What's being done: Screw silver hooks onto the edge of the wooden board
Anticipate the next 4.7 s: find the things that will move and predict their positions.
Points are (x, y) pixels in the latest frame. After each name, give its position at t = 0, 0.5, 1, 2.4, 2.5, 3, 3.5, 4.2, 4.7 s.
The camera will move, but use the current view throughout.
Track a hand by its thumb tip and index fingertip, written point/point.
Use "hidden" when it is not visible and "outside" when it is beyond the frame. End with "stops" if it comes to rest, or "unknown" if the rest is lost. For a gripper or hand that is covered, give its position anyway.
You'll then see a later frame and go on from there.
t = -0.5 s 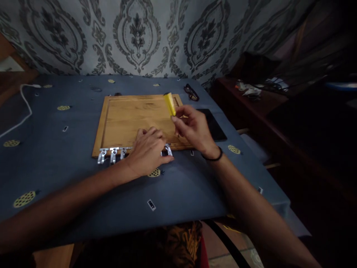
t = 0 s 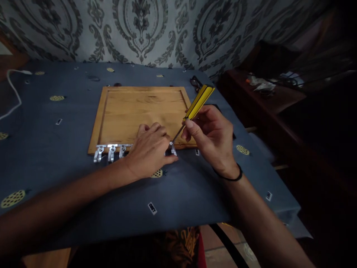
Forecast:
yellow-handled screwdriver: (193, 112) (188, 114) (188, 119) (196, 119) (196, 119) (191, 118) stops
right hand: (181, 120)/(191, 118) (177, 123)/(186, 120) (174, 129)/(189, 123) (180, 124)/(189, 122) (178, 127)/(189, 121) (188, 120)/(184, 114) (194, 119)/(192, 110) (192, 116)/(193, 113) (191, 120)/(190, 108)

